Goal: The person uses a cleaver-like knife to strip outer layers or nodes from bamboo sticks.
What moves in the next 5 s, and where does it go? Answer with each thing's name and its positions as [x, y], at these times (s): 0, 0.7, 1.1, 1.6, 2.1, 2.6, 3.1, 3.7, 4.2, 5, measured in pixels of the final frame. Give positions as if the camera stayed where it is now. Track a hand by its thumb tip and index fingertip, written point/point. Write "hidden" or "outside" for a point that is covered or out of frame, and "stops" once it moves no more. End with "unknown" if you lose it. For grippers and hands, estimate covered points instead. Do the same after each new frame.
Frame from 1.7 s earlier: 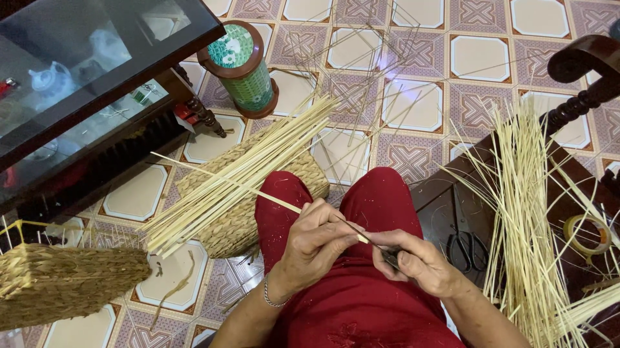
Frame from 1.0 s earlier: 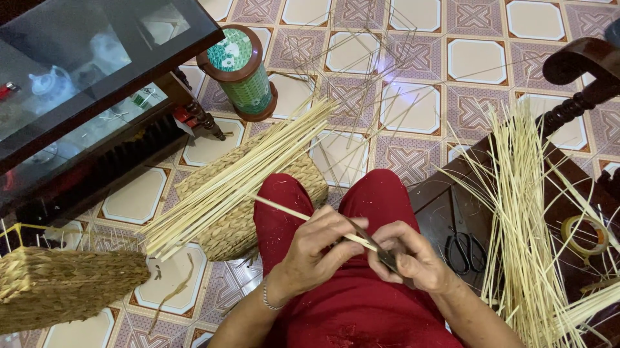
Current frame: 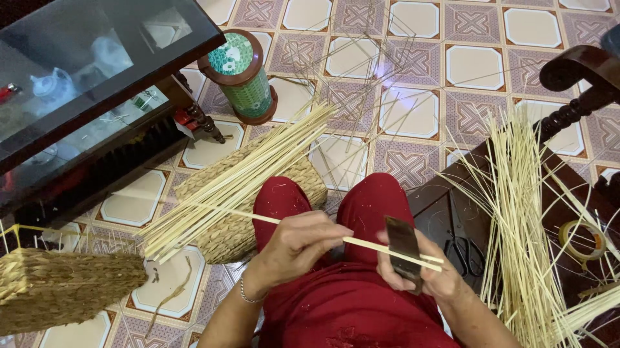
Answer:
dark cleaver-like knife: [404, 253] [387, 226] [351, 212] [377, 164] [417, 115] [397, 168] [435, 142] [574, 168] [558, 251] [493, 226]
thin pale bamboo strip: [308, 230] [362, 212] [359, 207] [358, 178] [357, 183] [361, 166] [381, 195] hidden hidden hidden
left hand: [340, 243]/[350, 233] [355, 221]/[343, 190] [349, 234]/[355, 242] [328, 249]/[328, 257] [300, 283]/[300, 295] [312, 263]/[313, 271] [323, 276]/[319, 280] [250, 236]/[249, 233] [233, 262]/[233, 259] [272, 202]/[273, 196]
right hand: [422, 261]/[384, 234] [402, 239]/[368, 227] [362, 224]/[357, 199] [377, 177]/[391, 144] [418, 130]/[433, 101] [381, 183]/[374, 178] [408, 149]/[413, 154] [564, 171]/[574, 167] [557, 269]/[562, 269] [491, 248]/[502, 230]

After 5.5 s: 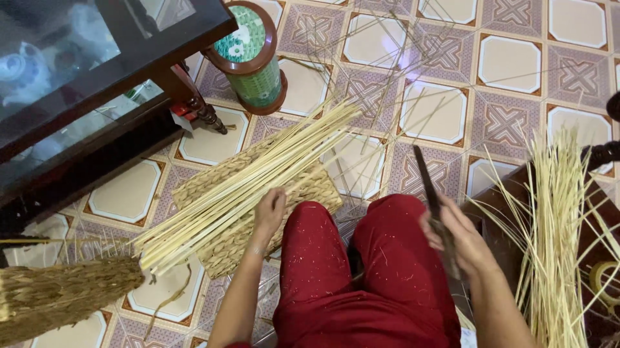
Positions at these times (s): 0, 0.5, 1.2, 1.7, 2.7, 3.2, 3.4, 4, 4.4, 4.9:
dark cleaver-like knife: [435, 211] [409, 251] [429, 317] [435, 322] [432, 318] [456, 311] [461, 314] [453, 311] [462, 296] [457, 282]
thin pale bamboo strip: [288, 192] [310, 247] [284, 315] [290, 313] [287, 318] [292, 307] [294, 310] [309, 309] [320, 304] [324, 305]
left hand: [283, 196]/[284, 192] [309, 249]/[313, 238] [393, 303]/[393, 296] [398, 309]/[393, 306] [405, 306]/[397, 304] [408, 294]/[397, 297] [413, 298]/[404, 300] [429, 301]/[416, 303] [476, 329]/[487, 315] [453, 323]/[450, 316]
right hand: [441, 207]/[427, 189] [425, 252]/[391, 236] [455, 320]/[397, 287] [465, 329]/[403, 293] [457, 317]/[409, 297] [482, 313]/[414, 302] [489, 319]/[424, 306] [481, 317]/[427, 299] [490, 301]/[450, 299] [477, 272]/[442, 285]

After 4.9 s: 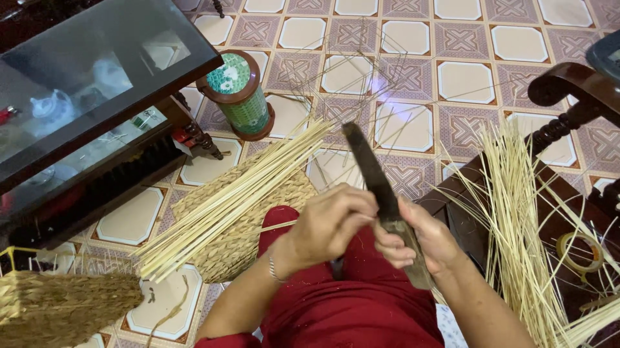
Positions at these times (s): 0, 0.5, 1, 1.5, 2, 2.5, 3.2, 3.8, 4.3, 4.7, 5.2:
dark cleaver-like knife: [387, 205] [394, 177] [373, 182] [313, 182] [286, 175] [324, 159] [264, 191] [267, 189] [250, 200] [260, 171] [288, 178]
thin pale bamboo strip: [281, 225] [257, 208] [285, 190] [303, 157] [278, 147] [217, 191] [225, 184] [235, 195] [211, 200] [231, 201] [285, 188]
left hand: [373, 218]/[367, 209] [191, 221]/[210, 220] [239, 206]/[260, 204] [246, 169]/[264, 160] [253, 153]/[249, 157] [133, 212]/[146, 212] [165, 194]/[171, 190] [231, 192]/[236, 197] [204, 194]/[208, 194] [227, 228]/[235, 227] [281, 200]/[279, 198]
right hand: [401, 194]/[376, 209] [405, 164]/[389, 177] [389, 183]/[348, 167] [312, 171]/[298, 168] [285, 161]/[273, 172] [326, 145]/[324, 161] [259, 183]/[258, 190] [262, 177]/[261, 188] [246, 193]/[244, 198] [264, 183]/[264, 161] [300, 190]/[293, 157]

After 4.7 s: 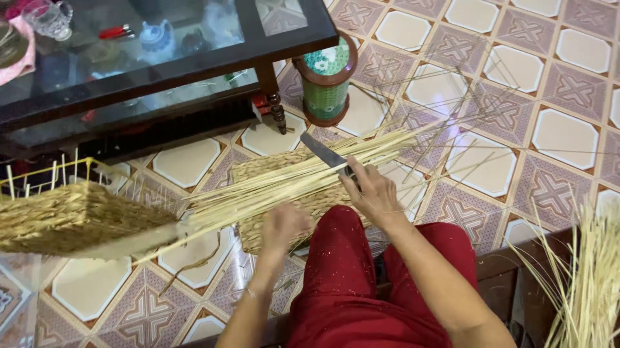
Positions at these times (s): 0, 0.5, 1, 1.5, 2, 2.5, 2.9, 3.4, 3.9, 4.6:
dark cleaver-like knife: [343, 165] [373, 184] [441, 157] [594, 168] outside [537, 225] [471, 242] [472, 260] [462, 286] [457, 298]
thin pale bamboo strip: [305, 184] [364, 192] [376, 208] [367, 243] [389, 285] [317, 213] [336, 205] [330, 191] [377, 202] [383, 207]
thin pale bamboo strip: hidden hidden hidden hidden [400, 296] [487, 338] stops
left hand: [294, 209]/[300, 211] [356, 202]/[353, 199] [368, 217]/[368, 219] [356, 245]/[353, 245] [379, 283]/[380, 288] [317, 214]/[321, 214] [380, 214]/[383, 198] [436, 238]/[436, 231] [440, 269]/[449, 259] [441, 288]/[449, 278]
right hand: [342, 178]/[350, 156] [379, 199]/[389, 165] [435, 172]/[456, 143] [587, 171]/outside outside [553, 228]/[535, 194] [488, 247]/[451, 221] [503, 268]/[446, 230] [498, 303]/[433, 277] [499, 325]/[439, 283]

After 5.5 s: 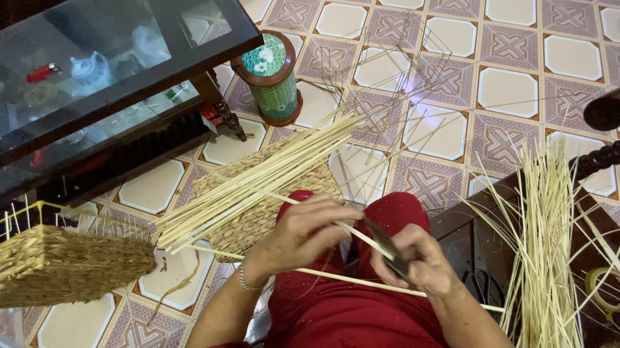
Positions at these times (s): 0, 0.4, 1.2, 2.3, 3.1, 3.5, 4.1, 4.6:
dark cleaver-like knife: [387, 249] [406, 247] [377, 242] [414, 163] [344, 181] [380, 160] [487, 152] [378, 178]
thin pale bamboo strip: [298, 203] [305, 208] [315, 215] [401, 172] [362, 152] [355, 182] [278, 205] [355, 204]
left hand: [351, 241]/[358, 224] [346, 232]/[351, 227] [359, 241]/[362, 236] [336, 266]/[329, 276] [323, 226]/[324, 217] [304, 244]/[308, 240] [258, 245]/[268, 241] [351, 214]/[361, 212]
right hand: [411, 266]/[387, 252] [423, 268]/[365, 225] [398, 261]/[364, 221] [419, 177]/[433, 142] [350, 195]/[355, 171] [382, 173]/[392, 144] [472, 133]/[481, 122] [362, 188]/[361, 189]

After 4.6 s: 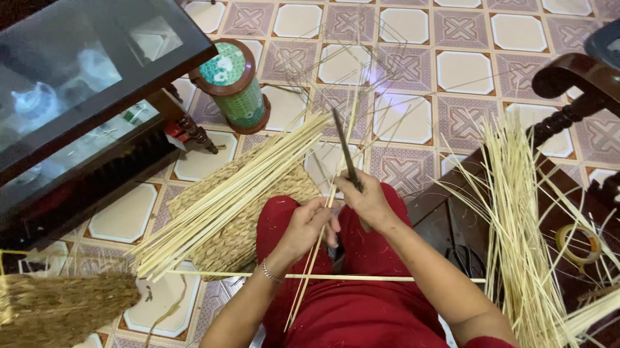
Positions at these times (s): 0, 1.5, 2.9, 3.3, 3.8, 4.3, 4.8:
dark cleaver-like knife: [351, 170] [496, 201] [390, 234] [388, 233] [385, 233] [379, 229] [392, 226]
thin pale bamboo strip: [325, 276] [314, 209] [313, 243] [309, 234] [293, 237] [295, 245] [285, 238]
left hand: [329, 209]/[339, 206] [279, 220]/[280, 218] [355, 224]/[355, 222] [353, 222]/[353, 222] [355, 225]/[354, 227] [355, 226]/[354, 226] [345, 228]/[342, 229]
right hand: [336, 181]/[336, 183] [473, 210]/[469, 195] [412, 234]/[362, 217] [412, 233]/[364, 216] [406, 235]/[361, 218] [401, 233]/[359, 222] [412, 224]/[350, 223]

